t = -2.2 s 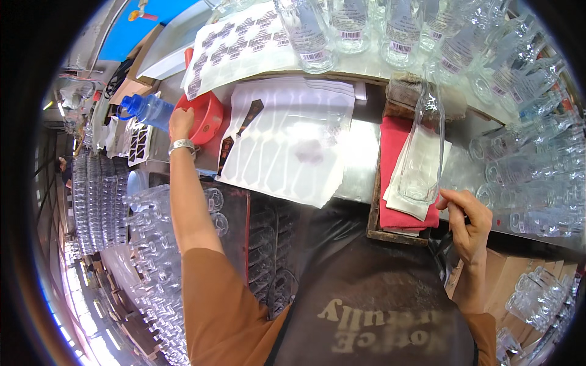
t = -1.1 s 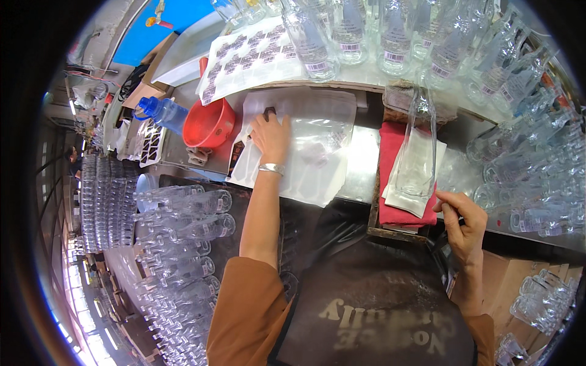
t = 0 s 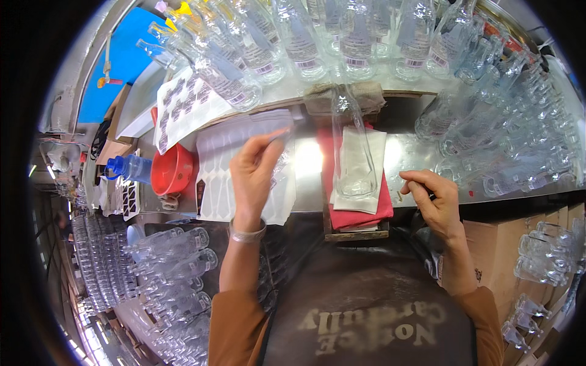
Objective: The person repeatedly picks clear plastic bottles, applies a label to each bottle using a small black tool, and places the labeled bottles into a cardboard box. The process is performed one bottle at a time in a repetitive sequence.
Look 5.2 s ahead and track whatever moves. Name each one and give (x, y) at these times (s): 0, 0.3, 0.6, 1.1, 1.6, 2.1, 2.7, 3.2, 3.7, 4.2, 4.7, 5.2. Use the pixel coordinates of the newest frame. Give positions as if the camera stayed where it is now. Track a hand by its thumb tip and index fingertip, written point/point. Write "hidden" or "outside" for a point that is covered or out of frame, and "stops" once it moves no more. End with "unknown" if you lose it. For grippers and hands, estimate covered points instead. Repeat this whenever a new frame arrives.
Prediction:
dark tie-shaped label: (280, 137) (356, 145) (357, 153) stops
black scraper card: hidden hidden hidden hidden (398, 202) (396, 203) (404, 158) (392, 133) (368, 86) (364, 79) (358, 152) (352, 208)
left hand: (277, 151)/(282, 145) (350, 167)/(358, 158) (357, 180)/(360, 160) (353, 150)/(350, 118) (349, 156)/(347, 120) unknown
right hand: (415, 184)/(405, 176) (411, 179)/(401, 171) (387, 164)/(380, 142) (365, 166)/(368, 140) (371, 165)/(367, 141) (367, 167)/(367, 145) (421, 131)/(400, 137) (393, 126)/(393, 107) (365, 86)/(354, 69) (367, 80)/(362, 61) (360, 153)/(353, 144) (359, 188)/(352, 182)

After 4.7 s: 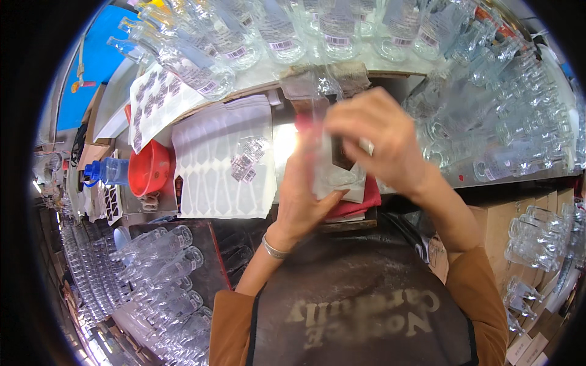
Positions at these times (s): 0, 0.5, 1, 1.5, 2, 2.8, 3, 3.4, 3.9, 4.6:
black scraper card: (341, 139) (337, 200) (368, 172) (357, 83) (378, 132) (366, 134) (373, 134) (369, 138) (322, 96) (344, 148)
left hand: (341, 191)/(313, 136) (338, 190)/(306, 137) (333, 190)/(294, 134) (329, 190)/(294, 129) (320, 83)/(315, 104) (313, 92)/(332, 100) (307, 94)/(328, 105) (310, 98)/(326, 104) (346, 192)/(310, 124) (340, 187)/(299, 130)
right hand: (343, 140)/(335, 131) (343, 178)/(336, 172) (371, 178)/(367, 167) (357, 81)/(353, 57) (369, 87)/(357, 100) (323, 87)/(347, 114) (328, 87)/(343, 114) (341, 89)/(340, 109) (338, 96)/(315, 82) (347, 148)/(340, 135)

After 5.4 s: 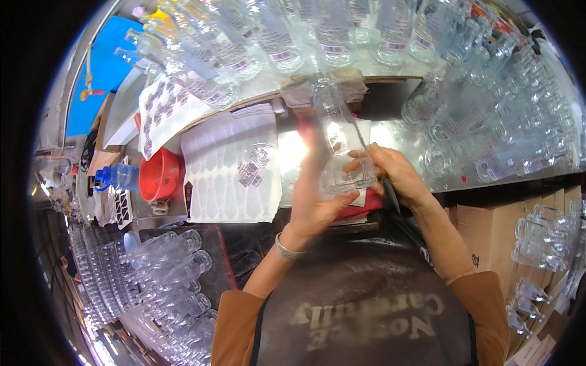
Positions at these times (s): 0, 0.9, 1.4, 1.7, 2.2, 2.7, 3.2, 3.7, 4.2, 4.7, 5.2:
clear barcode label: hidden (156, 141) (170, 143) (305, 108) (337, 144) stops
black scraper card: (390, 192) hidden hidden hidden hidden (386, 194) (379, 189) (379, 185) (391, 154) (354, 111) (384, 128)
left hand: (356, 195)/(313, 133) (173, 143)/(154, 139) (171, 148)/(175, 145) (309, 143)/(308, 113) (335, 158)/(330, 119) (328, 162)/(321, 125) (329, 159)/(326, 126) (328, 157)/(324, 123) (334, 162)/(328, 124) (336, 160)/(309, 113) (324, 170)/(306, 131)
right hand: (370, 143)/(351, 160) (389, 165)/(390, 149) (378, 190)/(376, 155) (360, 189)/(363, 142) (353, 189)/(358, 144) (358, 150)/(359, 121) (346, 150)/(349, 125) (345, 147)/(347, 125) (404, 128)/(389, 131) (357, 115)/(344, 89) (395, 111)/(379, 109)

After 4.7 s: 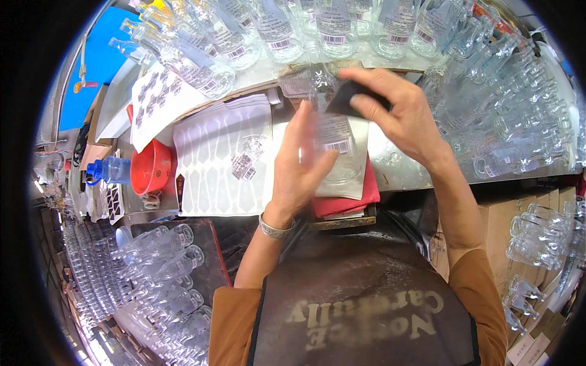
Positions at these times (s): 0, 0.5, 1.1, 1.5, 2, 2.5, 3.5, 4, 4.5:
clear glass bottle: (331, 126) (335, 126) (332, 126) (333, 126) (335, 126) (337, 126) (324, 131) (325, 130) (324, 159)
black scraper card: (353, 101) (383, 118) (375, 170) (373, 169) (349, 123) (352, 144) (356, 186) (350, 62) (378, 171)
left hand: (333, 151)/(305, 102) (320, 161)/(302, 121) (332, 146)/(318, 107) (332, 147)/(317, 108) (342, 189)/(305, 123) (352, 177)/(294, 127) (325, 184)/(308, 132) (323, 173)/(300, 120) (308, 143)/(320, 119)
right hand: (356, 104)/(342, 77) (394, 101)/(377, 99) (342, 131)/(346, 123) (343, 134)/(345, 126) (355, 119)/(343, 94) (321, 162)/(315, 154) (359, 187)/(351, 177) (359, 56)/(349, 44) (344, 124)/(351, 96)

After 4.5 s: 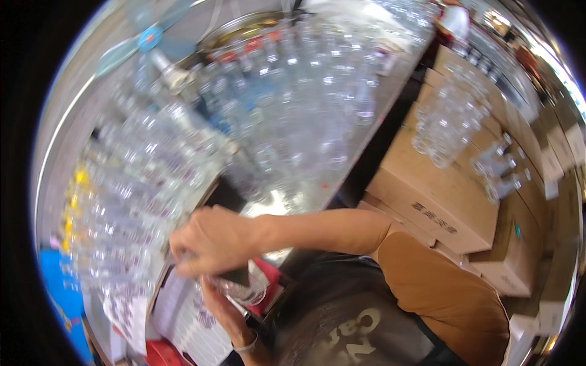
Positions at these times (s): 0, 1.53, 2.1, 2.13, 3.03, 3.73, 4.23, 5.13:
clear glass bottle: (229, 282) (275, 185) hidden hidden hidden hidden hidden hidden
clear glass bottle: hidden (496, 172) (417, 183) (393, 198) (219, 259) (223, 246) (223, 242) (217, 255)
dark tie-shaped label: (188, 360) (188, 360) (188, 360) (188, 360) (188, 360) (188, 360) (193, 354) (182, 319)
black scraper card: (234, 274) (501, 172) (451, 193) (436, 201) (284, 287) hidden hidden hidden
left hand: (204, 287)/(205, 263) (290, 226)/(277, 207) (298, 247)/(277, 215) (305, 252)/(280, 215) (250, 285)/(204, 271) (252, 285)/(203, 275) (212, 340)/(193, 344) (182, 324)/(186, 319)
right hand: (186, 278)/(186, 252) (501, 144)/(513, 135) (427, 152)/(427, 143) (413, 157)/(409, 148) (247, 276)/(233, 256) (257, 270)/(240, 250) (266, 242)/(253, 229) (265, 280)/(237, 251)

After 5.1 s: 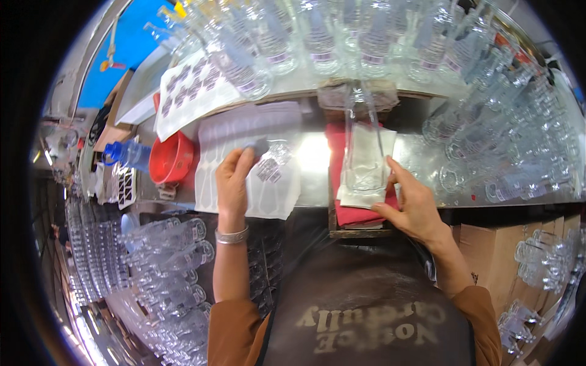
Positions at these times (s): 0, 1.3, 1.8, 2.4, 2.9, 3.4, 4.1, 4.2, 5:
dark tie-shaped label: (257, 148) (365, 154) (366, 156) (362, 153) (366, 155) (364, 157) (368, 155) stops
black scraper card: hidden (393, 207) (398, 210) (394, 212) (401, 207) (397, 205) (413, 169) (411, 157) (369, 76)
left hand: (249, 151)/(256, 150) (362, 145)/(358, 105) (349, 161)/(343, 132) (354, 167)/(343, 130) (356, 148)/(348, 111) (361, 149)/(358, 113) (362, 151)/(360, 114) (363, 151)/(360, 114) (367, 150)/(336, 96)
right hand: (380, 205)/(391, 159) (373, 161)/(379, 137) (385, 162)/(377, 155) (373, 167)/(374, 153) (378, 163)/(377, 149) (374, 166)/(376, 148) (426, 134)/(406, 141) (424, 132)/(410, 134) (373, 77)/(360, 57)

